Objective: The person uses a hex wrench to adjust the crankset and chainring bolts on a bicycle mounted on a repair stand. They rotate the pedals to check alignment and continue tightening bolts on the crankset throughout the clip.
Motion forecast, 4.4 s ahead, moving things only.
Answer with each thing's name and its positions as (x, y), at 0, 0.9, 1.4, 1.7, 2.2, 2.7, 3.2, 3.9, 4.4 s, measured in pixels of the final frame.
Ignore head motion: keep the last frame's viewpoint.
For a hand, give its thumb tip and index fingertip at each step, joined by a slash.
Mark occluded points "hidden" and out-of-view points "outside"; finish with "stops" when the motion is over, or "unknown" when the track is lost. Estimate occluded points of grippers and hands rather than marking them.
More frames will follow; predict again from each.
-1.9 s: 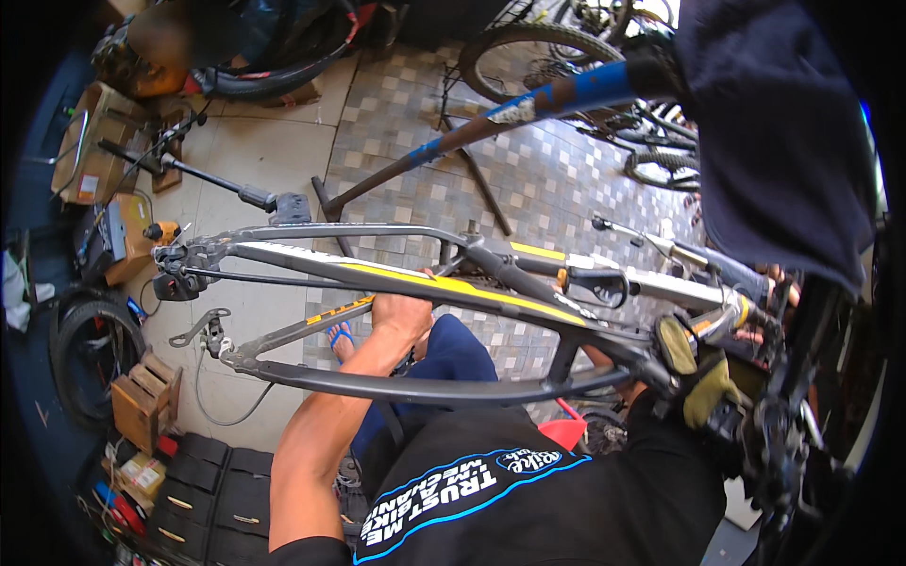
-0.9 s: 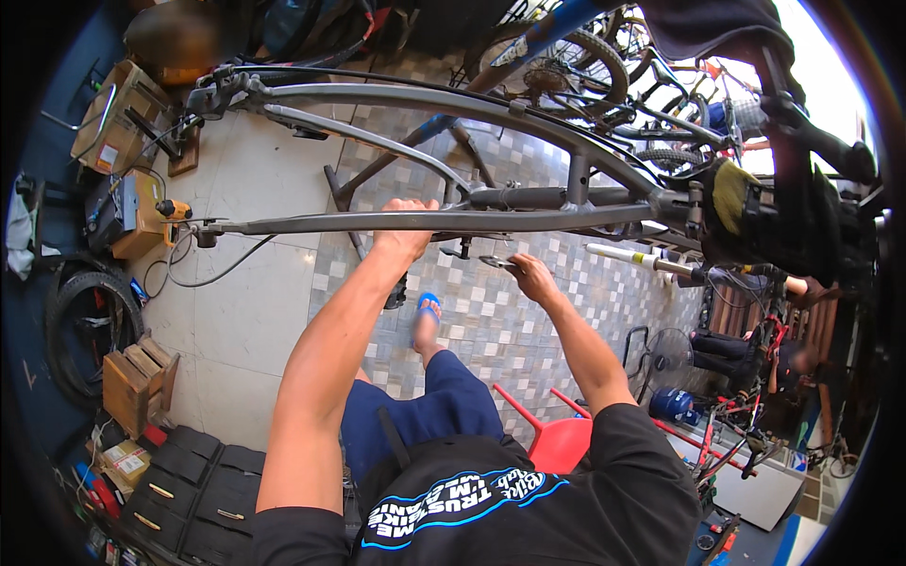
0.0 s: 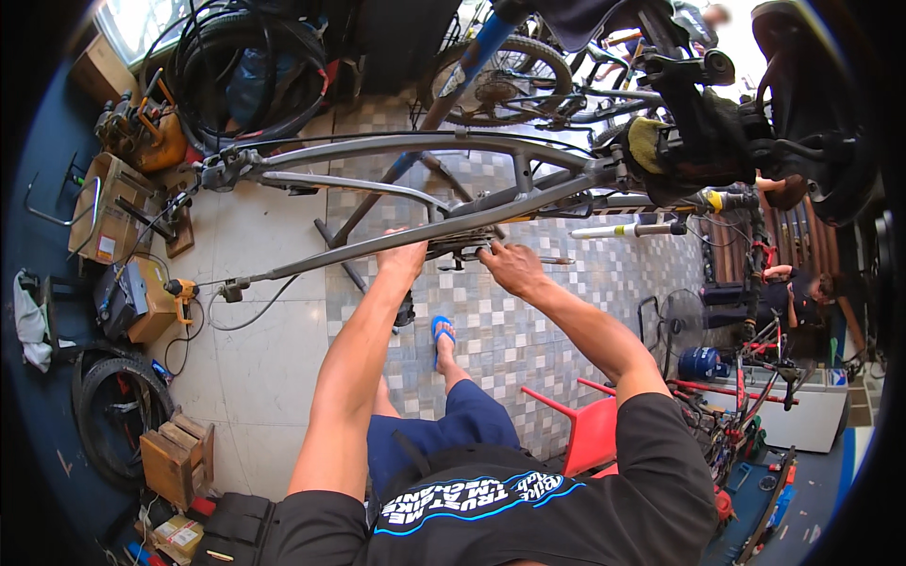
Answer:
metal locking pliers: (527, 258) (520, 263) (513, 258) (514, 259) (516, 260) (493, 260) (498, 252) stops
right hand: (494, 261)/(486, 255) (484, 263)/(482, 261) (474, 259)/(468, 250) (478, 262)/(471, 253) (480, 260)/(469, 251) (498, 265)/(514, 263) (516, 253)/(516, 257) stops

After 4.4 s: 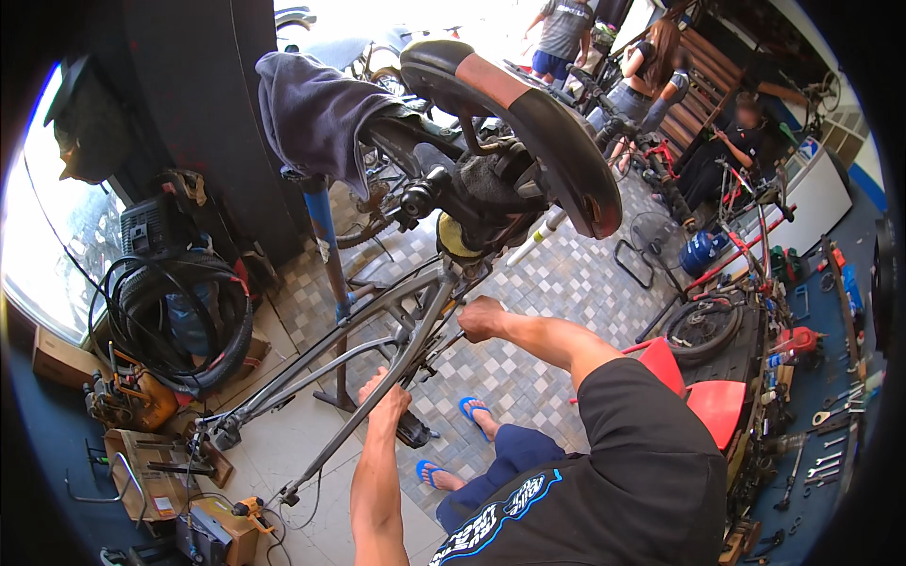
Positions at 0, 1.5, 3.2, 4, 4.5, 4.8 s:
metal locking pliers: (453, 338) (473, 329) (452, 357) (482, 335) (479, 332) (474, 336)
right hand: (475, 329)/(477, 329) (473, 333)/(477, 325) (451, 362)/(448, 352) (451, 354)/(450, 353) (443, 356)/(440, 354) (455, 353)/(459, 342)

